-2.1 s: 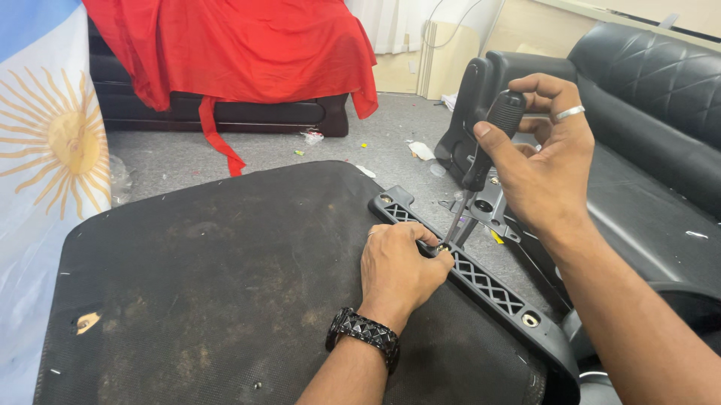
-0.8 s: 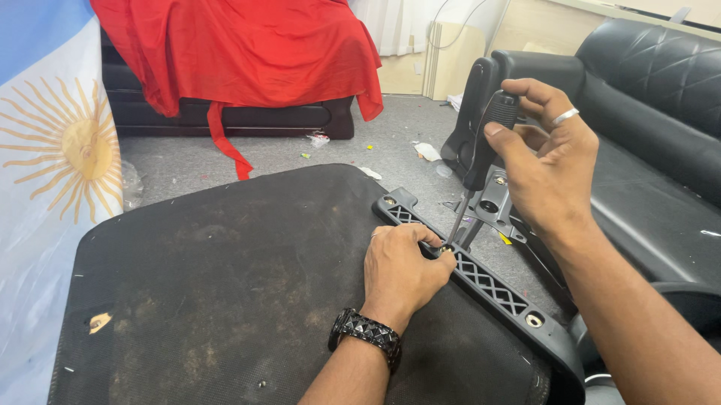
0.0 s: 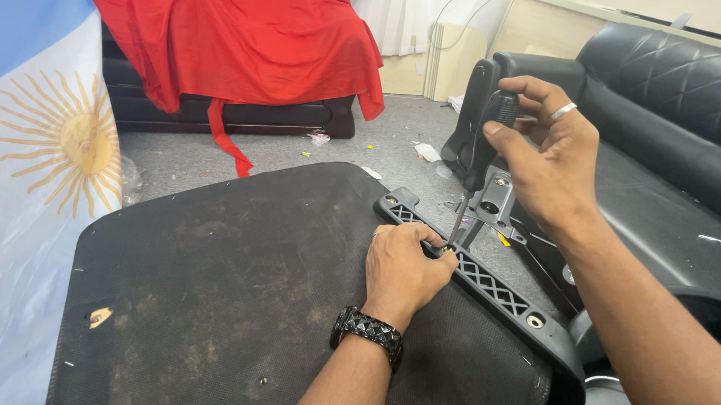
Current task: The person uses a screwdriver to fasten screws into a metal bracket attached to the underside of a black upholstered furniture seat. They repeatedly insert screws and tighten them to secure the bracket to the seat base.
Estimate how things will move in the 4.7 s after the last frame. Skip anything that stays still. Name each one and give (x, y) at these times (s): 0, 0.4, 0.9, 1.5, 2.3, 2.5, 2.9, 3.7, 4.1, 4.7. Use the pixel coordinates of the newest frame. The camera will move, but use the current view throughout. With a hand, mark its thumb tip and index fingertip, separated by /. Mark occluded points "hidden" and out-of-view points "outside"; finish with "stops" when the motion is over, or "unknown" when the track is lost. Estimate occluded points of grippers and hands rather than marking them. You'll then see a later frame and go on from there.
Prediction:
right hand: (486, 129)/(500, 86) (488, 126)/(501, 86) (478, 131)/(504, 91) (480, 135)/(498, 91) (472, 133)/(498, 91) (466, 136)/(496, 95) (472, 134)/(494, 95) (467, 137)/(500, 98) (471, 137)/(507, 97) (476, 136)/(505, 95)

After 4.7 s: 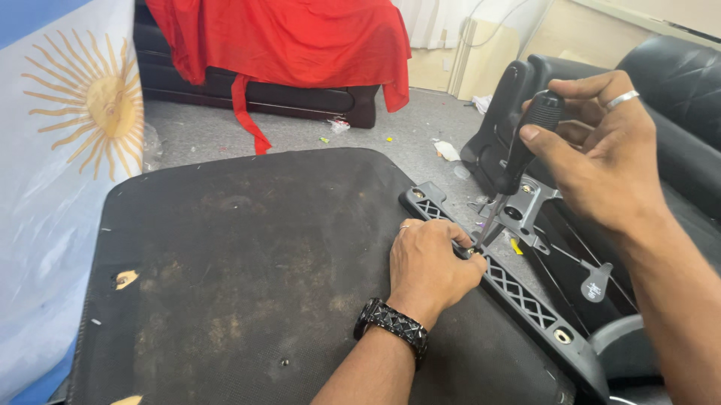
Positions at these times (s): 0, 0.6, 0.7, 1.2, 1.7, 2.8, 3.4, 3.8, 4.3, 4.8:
black-handled screwdriver: (516, 165) (517, 166) (519, 168) (516, 166) (517, 168) (522, 169) (530, 170) (527, 171) stops
right hand: (529, 134)/(565, 92) (513, 133)/(563, 93) (509, 135)/(561, 95) (508, 135)/(557, 93) (527, 138)/(564, 95) (539, 137)/(576, 99) (532, 138)/(578, 103) (530, 139)/(578, 105) (527, 132)/(559, 96) (538, 140)/(571, 98)

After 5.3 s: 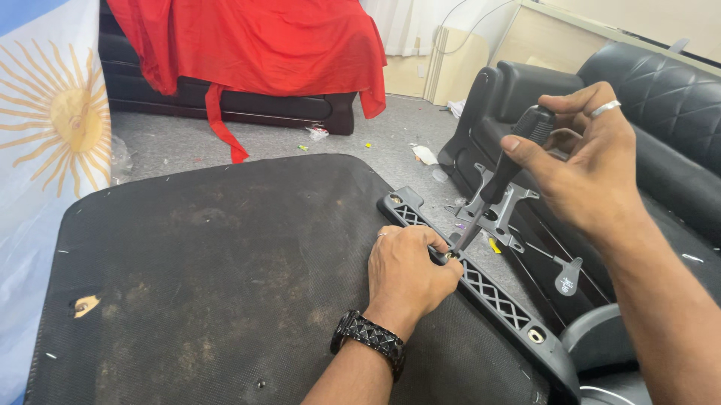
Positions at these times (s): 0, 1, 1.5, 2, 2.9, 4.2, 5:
black-handled screwdriver: (500, 177) (491, 175) (491, 173) (490, 172) (489, 171) (477, 167) (489, 170)
left hand: (455, 263)/(442, 253) (456, 250)/(448, 246) stops
right hand: (506, 145)/(544, 108) (490, 147)/(530, 112) (490, 145)/(531, 109) (487, 142)/(530, 105) (489, 144)/(529, 106) (477, 139)/(513, 103) (492, 139)/(528, 109)

